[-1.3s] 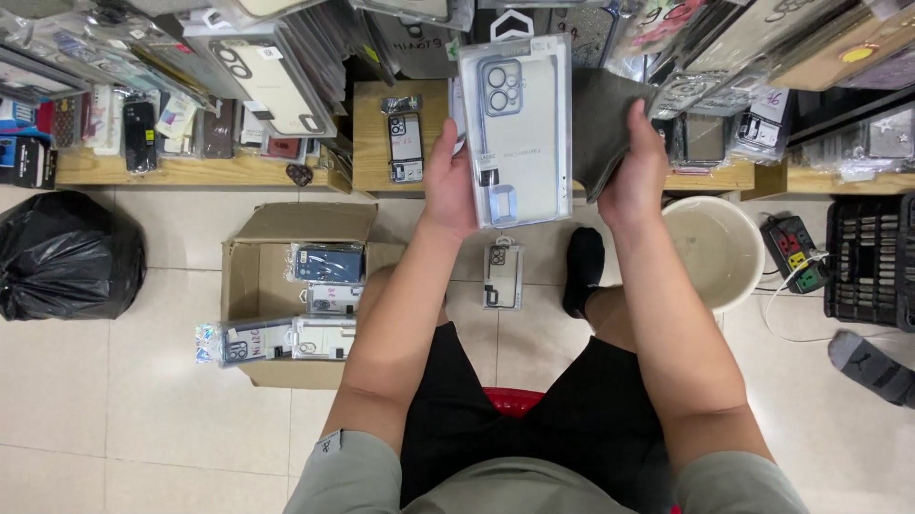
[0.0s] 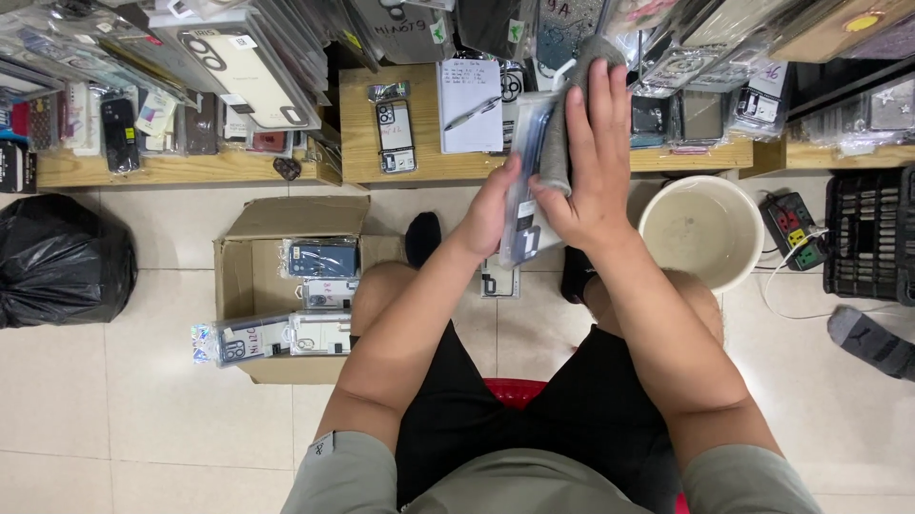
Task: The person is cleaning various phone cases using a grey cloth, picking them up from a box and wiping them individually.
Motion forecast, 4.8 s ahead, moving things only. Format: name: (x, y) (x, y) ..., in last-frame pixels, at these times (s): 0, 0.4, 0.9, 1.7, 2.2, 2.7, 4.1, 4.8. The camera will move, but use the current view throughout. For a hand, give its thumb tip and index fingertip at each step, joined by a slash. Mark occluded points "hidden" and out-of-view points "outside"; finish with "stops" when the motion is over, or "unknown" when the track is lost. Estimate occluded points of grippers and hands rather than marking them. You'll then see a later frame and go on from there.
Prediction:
stack of packaged clear phone cases: (535, 174) (514, 167) (501, 147) (555, 176) (518, 164) (440, 134) (529, 158) (489, 144)
grey cloth: (575, 117) (554, 142) (528, 203) (583, 121) (525, 176) (475, 229) (570, 150) (511, 190)
left hand: (517, 154)/(564, 142) (504, 141)/(544, 119) (468, 106)/(520, 109) (556, 169)/(585, 141) (471, 130)/(530, 127) (389, 116)/(461, 88) (557, 189)/(503, 106) (501, 152)/(464, 97)
right hand: (538, 179)/(573, 92) (513, 214)/(523, 134) (495, 249)/(489, 195) (571, 165)/(593, 88) (494, 242)/(474, 183) (480, 291)/(441, 251) (572, 195)/(564, 122) (505, 209)/(509, 166)

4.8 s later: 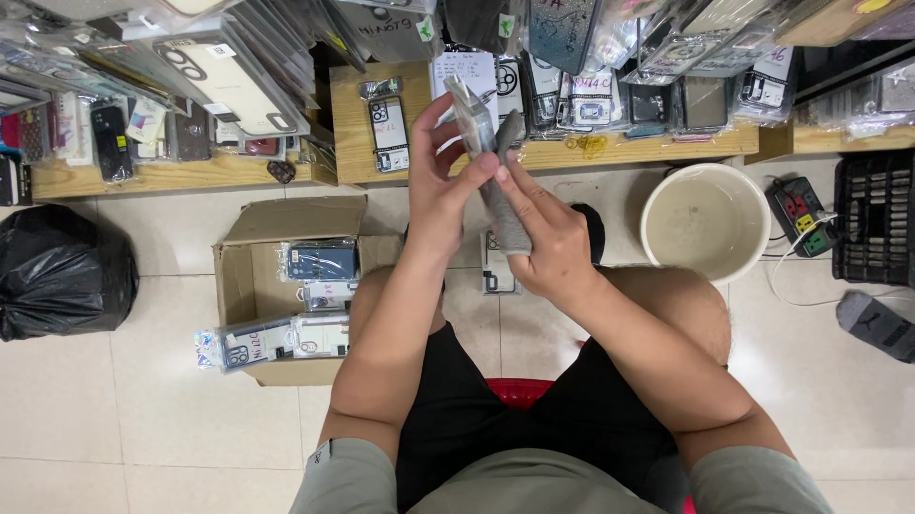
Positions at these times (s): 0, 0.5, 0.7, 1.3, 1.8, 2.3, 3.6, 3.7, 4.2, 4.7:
stack of packaged clear phone cases: (480, 150) (421, 151) (427, 156) (497, 157) (539, 189) (505, 184) (434, 148) (421, 146) (484, 168) (504, 184)
grey cloth: (505, 197) (484, 228) (495, 226) (547, 215) (560, 142) (551, 148) (465, 247) (463, 257) (617, 149) (556, 164)
left hand: (493, 159)/(452, 102) (386, 116)/(380, 104) (399, 125)/(385, 112) (512, 164)/(460, 105) (559, 239)/(523, 139) (463, 154)/(510, 129) (368, 128)/(430, 102) (354, 126)/(442, 89) (430, 127)/(465, 122) (456, 136)/(497, 130)
right hand: (500, 216)/(502, 173) (480, 253)/(465, 222) (488, 245)/(472, 223) (547, 188)/(530, 162) (553, 115)/(533, 123) (561, 225)/(523, 137) (478, 320)/(420, 264) (476, 328)/(427, 275) (682, 140)/(648, 115) (563, 237)/(542, 164)

